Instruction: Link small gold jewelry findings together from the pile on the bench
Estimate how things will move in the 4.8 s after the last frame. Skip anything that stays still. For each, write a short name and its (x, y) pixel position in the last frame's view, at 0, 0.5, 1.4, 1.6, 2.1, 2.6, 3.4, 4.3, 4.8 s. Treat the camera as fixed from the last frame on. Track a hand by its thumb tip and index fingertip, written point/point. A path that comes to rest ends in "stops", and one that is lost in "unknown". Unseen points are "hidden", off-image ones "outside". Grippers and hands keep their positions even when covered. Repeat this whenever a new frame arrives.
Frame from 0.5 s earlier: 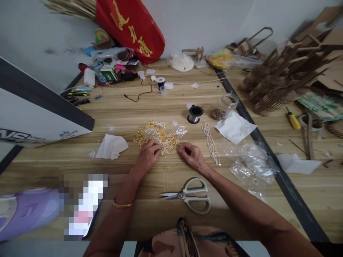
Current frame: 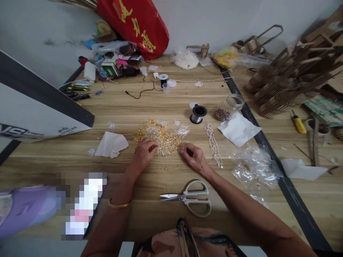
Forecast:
left hand: (157, 146)/(158, 148) (159, 151)/(159, 150) (161, 147)/(162, 147) (161, 147)/(162, 149) (153, 144)/(155, 144) (156, 148)/(158, 147) (151, 145)/(155, 143) (148, 144)/(154, 143) (150, 145)/(152, 144)

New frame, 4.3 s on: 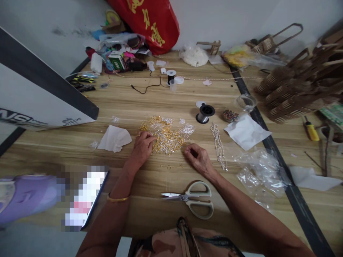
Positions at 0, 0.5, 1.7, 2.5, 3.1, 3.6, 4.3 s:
left hand: (152, 141)/(158, 139) (154, 141)/(156, 141) (157, 144)/(158, 144) (159, 144)/(160, 145) (160, 144)/(160, 145) (159, 143)/(160, 144) (167, 147)/(169, 141)

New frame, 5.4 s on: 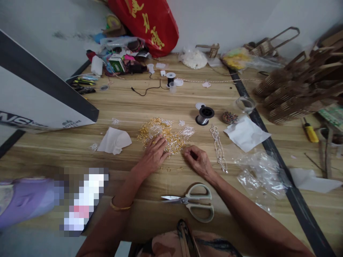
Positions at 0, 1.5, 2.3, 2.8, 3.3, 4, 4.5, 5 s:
left hand: (170, 153)/(169, 143) (169, 145)/(172, 144) (168, 142)/(169, 144) (168, 141)/(168, 144) (168, 141)/(167, 144) (141, 143)/(141, 146) (147, 146)/(147, 148) (154, 152)/(155, 154)

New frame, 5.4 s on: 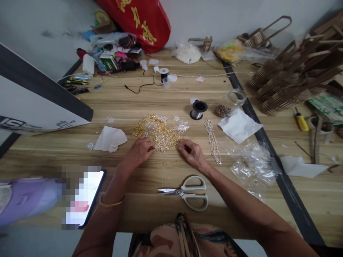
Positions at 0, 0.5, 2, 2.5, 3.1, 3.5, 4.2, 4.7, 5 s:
left hand: (154, 149)/(154, 152) (155, 148)/(155, 152) (166, 146)/(164, 146) (172, 150)/(172, 150) (172, 150)/(172, 149) (170, 149)/(170, 148) (168, 151)/(167, 148) stops

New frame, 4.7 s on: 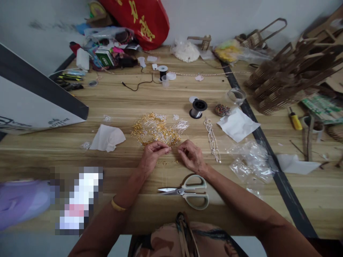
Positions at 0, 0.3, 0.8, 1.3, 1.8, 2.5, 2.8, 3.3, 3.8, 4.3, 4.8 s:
small gold jewelry finding: (170, 148) (171, 149) (170, 149) (170, 148) (170, 148) (170, 148) (169, 149) (164, 146) (158, 143) stops
thin strand with gold findings: (177, 148) (177, 149) (177, 149) (177, 149) (177, 149) (176, 149) (176, 151) (174, 157) stops
left hand: (171, 150)/(167, 148) (170, 149)/(168, 148) (171, 150)/(169, 148) (170, 149)/(169, 146) (171, 151)/(169, 148) (171, 152)/(169, 148) (171, 151)/(169, 148) (166, 146)/(164, 145) (161, 144)/(159, 142) (161, 144)/(158, 142) (159, 143)/(156, 140)
right hand: (179, 151)/(178, 152) (179, 151)/(178, 152) (179, 152)/(178, 153) (179, 151)/(178, 152) (178, 152)/(177, 152) (179, 152)/(177, 153) (178, 154)/(176, 154) (175, 160)/(174, 160) (173, 163)/(172, 163) (173, 162)/(172, 161) (175, 159)/(173, 160)

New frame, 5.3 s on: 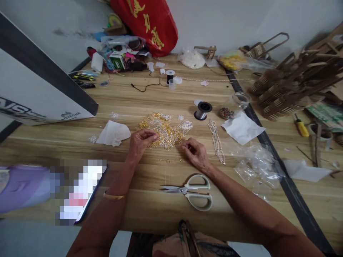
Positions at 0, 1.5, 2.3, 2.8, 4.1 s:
small gold jewelry finding: (159, 136) (156, 135) (169, 141) hidden hidden
left hand: (158, 136)/(156, 134) (157, 135)/(155, 133) (171, 142)/(170, 141) (167, 149)/(169, 151) (154, 138)/(157, 139)

